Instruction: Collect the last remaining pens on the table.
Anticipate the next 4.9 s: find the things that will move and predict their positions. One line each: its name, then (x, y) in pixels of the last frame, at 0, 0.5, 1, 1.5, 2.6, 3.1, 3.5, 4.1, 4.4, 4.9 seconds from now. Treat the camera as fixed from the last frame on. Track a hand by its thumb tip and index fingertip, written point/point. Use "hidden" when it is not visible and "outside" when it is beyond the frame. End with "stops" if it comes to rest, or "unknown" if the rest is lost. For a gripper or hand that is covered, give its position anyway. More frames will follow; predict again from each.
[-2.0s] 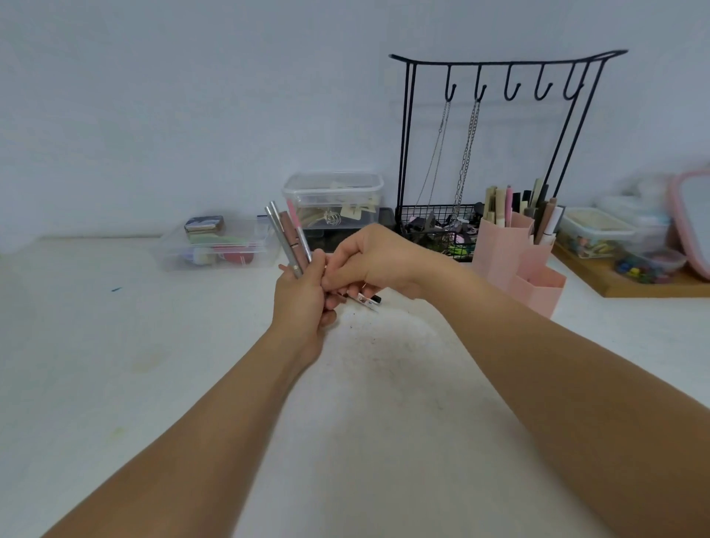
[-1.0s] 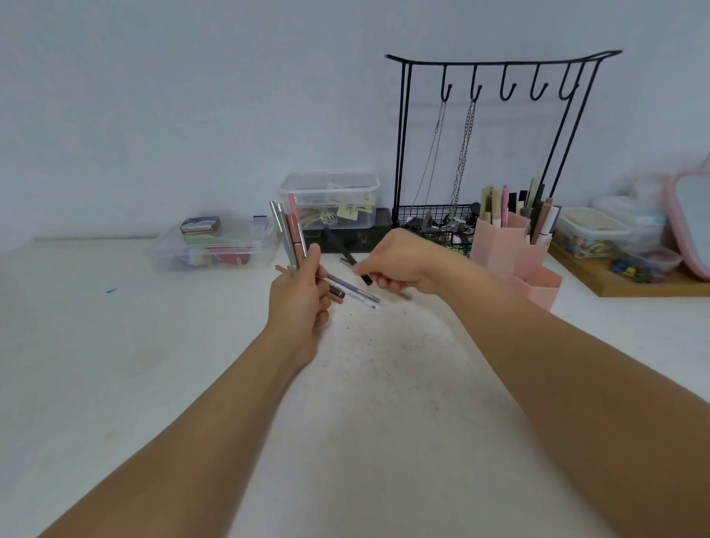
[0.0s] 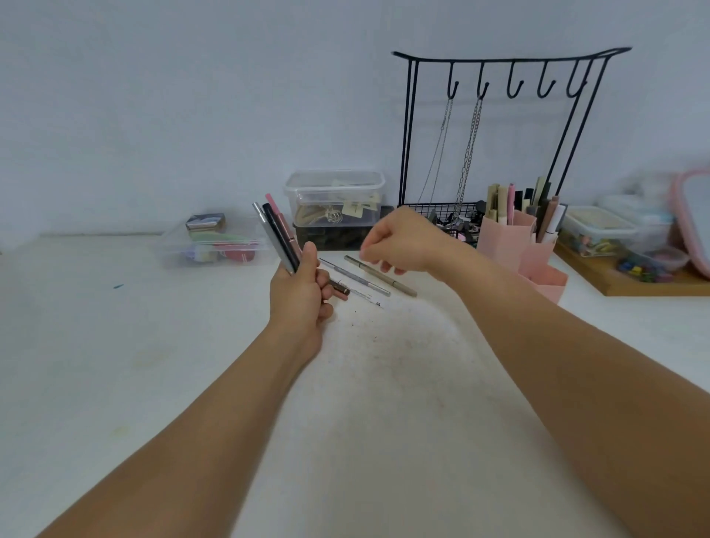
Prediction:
bunch of pens: (288, 247) (288, 247) (293, 247) (297, 246) (292, 247) (302, 245) (272, 249) (276, 249) (287, 248) (295, 247)
white pen: (354, 292) (350, 287) (342, 249) (306, 242) (302, 245) hidden hidden hidden hidden hidden
silver pen: (356, 277) (356, 277) (356, 277) hidden (356, 257) (314, 245) hidden hidden hidden hidden
dark brown pen with pale cap: (332, 283) (332, 283) (332, 283) (332, 283) (332, 283) (332, 283) (332, 283) (337, 278) (366, 289) (340, 224)
dusty pink pen: (335, 293) (335, 293) (335, 293) (335, 293) (335, 293) (335, 293) (335, 293) (332, 284) (346, 284) (353, 289)
left hand: (311, 243)/(315, 265) (317, 243)/(316, 271) (321, 240)/(326, 267) (327, 246)/(339, 269) (327, 235)/(318, 270) (326, 237)/(347, 265) (300, 247)/(301, 268) (303, 245)/(306, 266) (313, 248)/(316, 265) (324, 232)/(327, 263)
right hand: (361, 254)/(366, 259) (375, 288)/(376, 282) (353, 263)/(365, 275) (327, 279)/(333, 285) (366, 272)/(382, 279) (328, 274)/(330, 284) (326, 262)/(318, 255) (354, 291)/(345, 289) (368, 303)/(381, 288) (349, 245)/(347, 242)

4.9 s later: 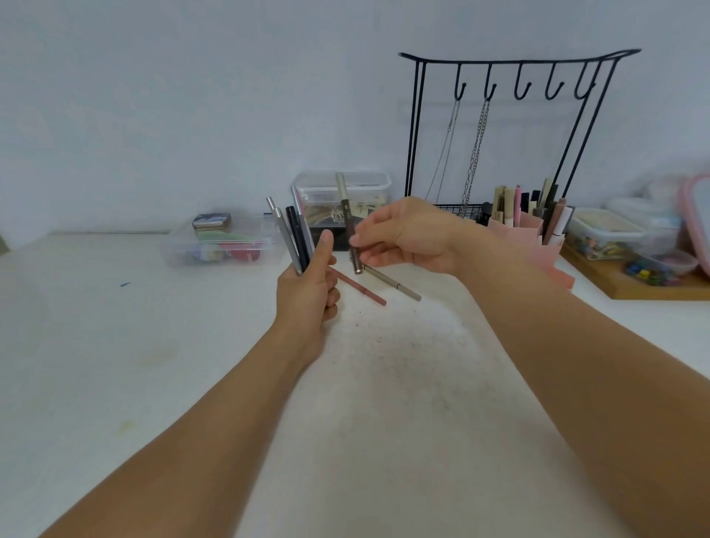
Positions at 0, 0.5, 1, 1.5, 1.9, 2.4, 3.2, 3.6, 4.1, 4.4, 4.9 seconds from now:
bunch of pens: (301, 247) (307, 249) (297, 247) (302, 249) (305, 248) (303, 249) (311, 250) (313, 249) (357, 246) (434, 253) (504, 268)
dark brown pen with pale cap: (348, 224) (321, 255) hidden hidden hidden hidden hidden hidden hidden hidden hidden
beige pen: (387, 281) (386, 279) (385, 278) (343, 233) (314, 240) (312, 239) hidden hidden hidden hidden hidden
dusty pink pen: (355, 285) (355, 285) (355, 285) (355, 285) (355, 285) (354, 285) (320, 238) (318, 242) hidden hidden hidden
left hand: (330, 232)/(333, 263) (331, 244)/(338, 265) (329, 248)/(319, 268) (336, 234)/(329, 266) (334, 244)/(335, 263) (335, 248)/(326, 271) (312, 223)/(345, 271) (339, 256)/(348, 272) (360, 290)/(369, 291) (411, 309)/(396, 278) (420, 322)/(417, 305)
right hand: (354, 246)/(353, 242) (328, 277)/(330, 278) (391, 289)/(410, 283) (352, 258)/(354, 264) (328, 276)/(334, 278) (355, 293)/(371, 295) (324, 270)/(330, 281) (329, 283)/(339, 284) (316, 239)/(328, 265) (407, 218)/(406, 255) (465, 237)/(471, 271)

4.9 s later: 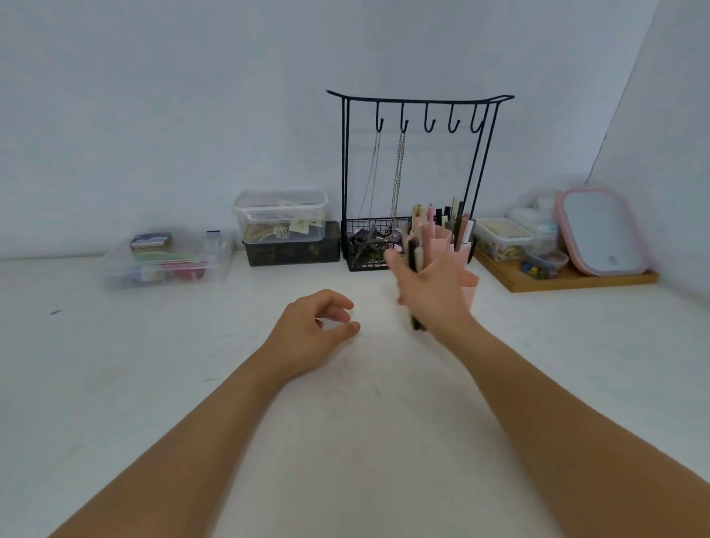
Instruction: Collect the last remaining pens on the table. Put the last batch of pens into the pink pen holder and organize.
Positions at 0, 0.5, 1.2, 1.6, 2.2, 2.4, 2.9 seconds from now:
bunch of pens: (420, 273) (483, 287) (406, 252) (389, 278) (378, 278) (380, 276) (396, 250)
pink pen holder: (453, 266) (424, 276) (347, 301) (346, 300) (344, 297) (345, 293) (366, 260)
left hand: (357, 324)/(354, 309) (353, 320)/(348, 302) (351, 311)/(330, 271) (347, 303)/(330, 271) (338, 301)/(313, 273) (332, 297)/(310, 269) (330, 294)/(318, 279)
right hand: (388, 249)/(396, 277) (458, 283)/(466, 276) (385, 213)/(389, 241) (358, 252)/(354, 256) (332, 323)/(348, 266) (333, 326)/(347, 269) (353, 284)/(380, 256)

